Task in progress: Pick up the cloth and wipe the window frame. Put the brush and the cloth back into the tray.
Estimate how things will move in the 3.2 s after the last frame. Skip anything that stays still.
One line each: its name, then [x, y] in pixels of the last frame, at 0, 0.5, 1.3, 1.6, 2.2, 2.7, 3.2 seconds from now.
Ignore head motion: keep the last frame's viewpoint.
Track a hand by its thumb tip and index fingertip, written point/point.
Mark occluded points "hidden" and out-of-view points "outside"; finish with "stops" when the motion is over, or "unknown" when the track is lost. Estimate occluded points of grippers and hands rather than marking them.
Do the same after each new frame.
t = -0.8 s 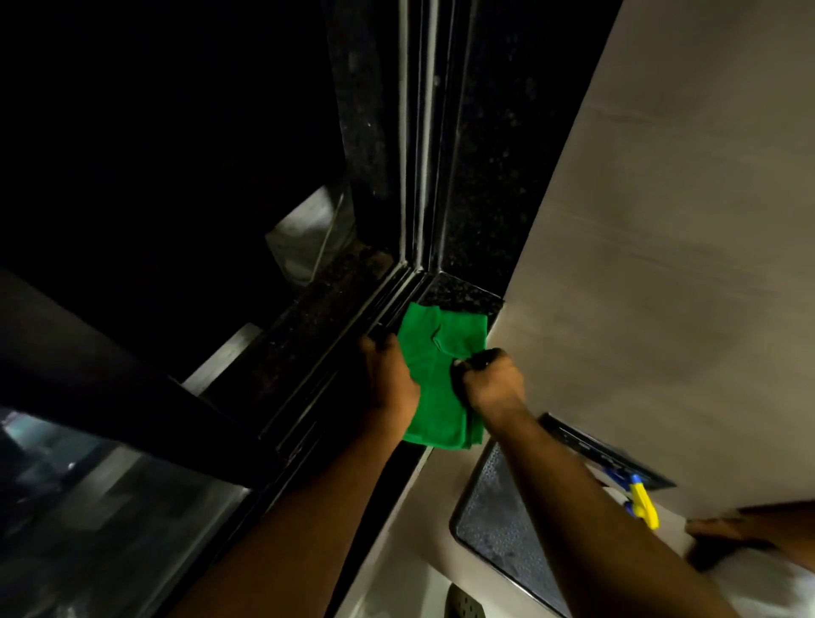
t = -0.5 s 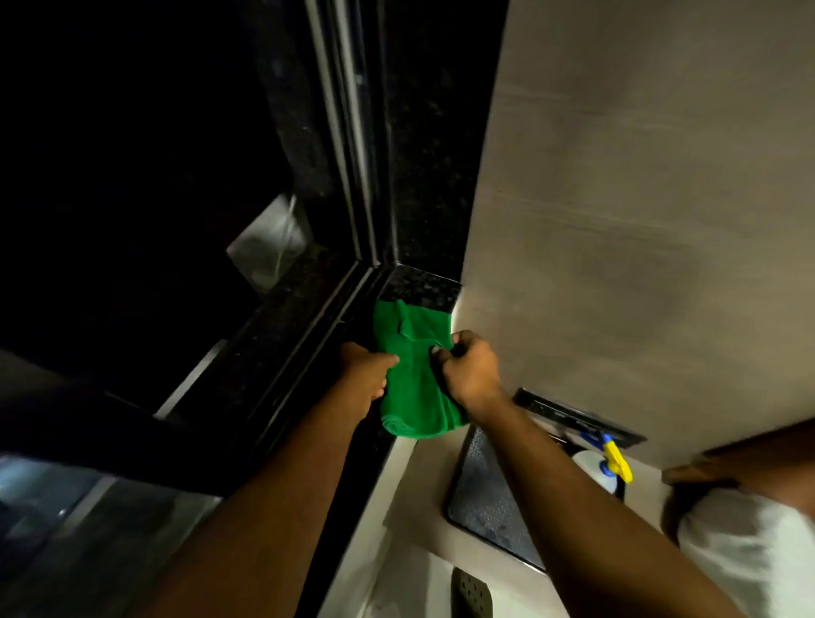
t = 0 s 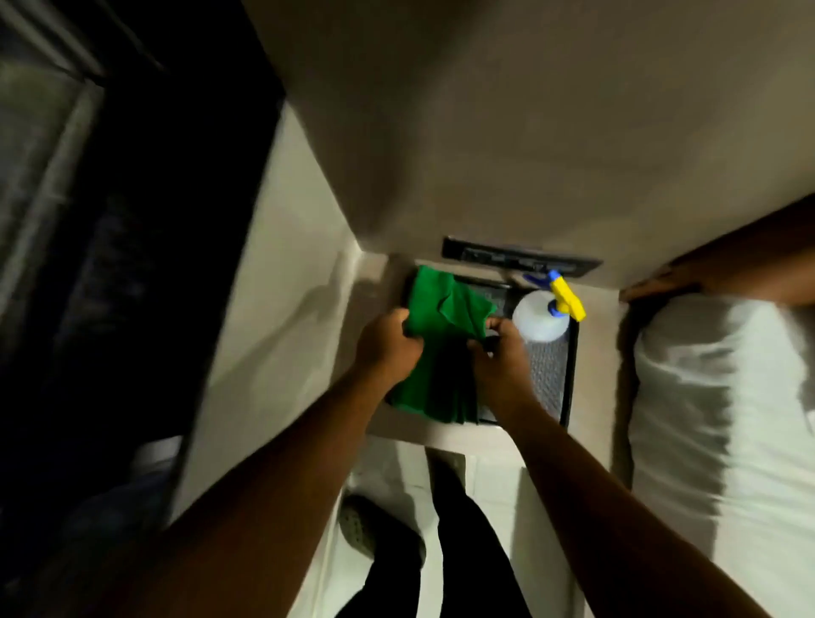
green cloth: [442, 344] [436, 334] stops
black paintbrush with metal band: hidden hidden hidden outside outside [465, 416] [492, 353]
left hand: [418, 339]/[419, 325] [413, 344]/[397, 326] outside outside outside [451, 419]/[448, 407] [483, 355]/[490, 351]
right hand: [471, 344]/[477, 328] [466, 350]/[476, 334] outside outside outside [483, 427]/[479, 422] [504, 351]/[505, 351]

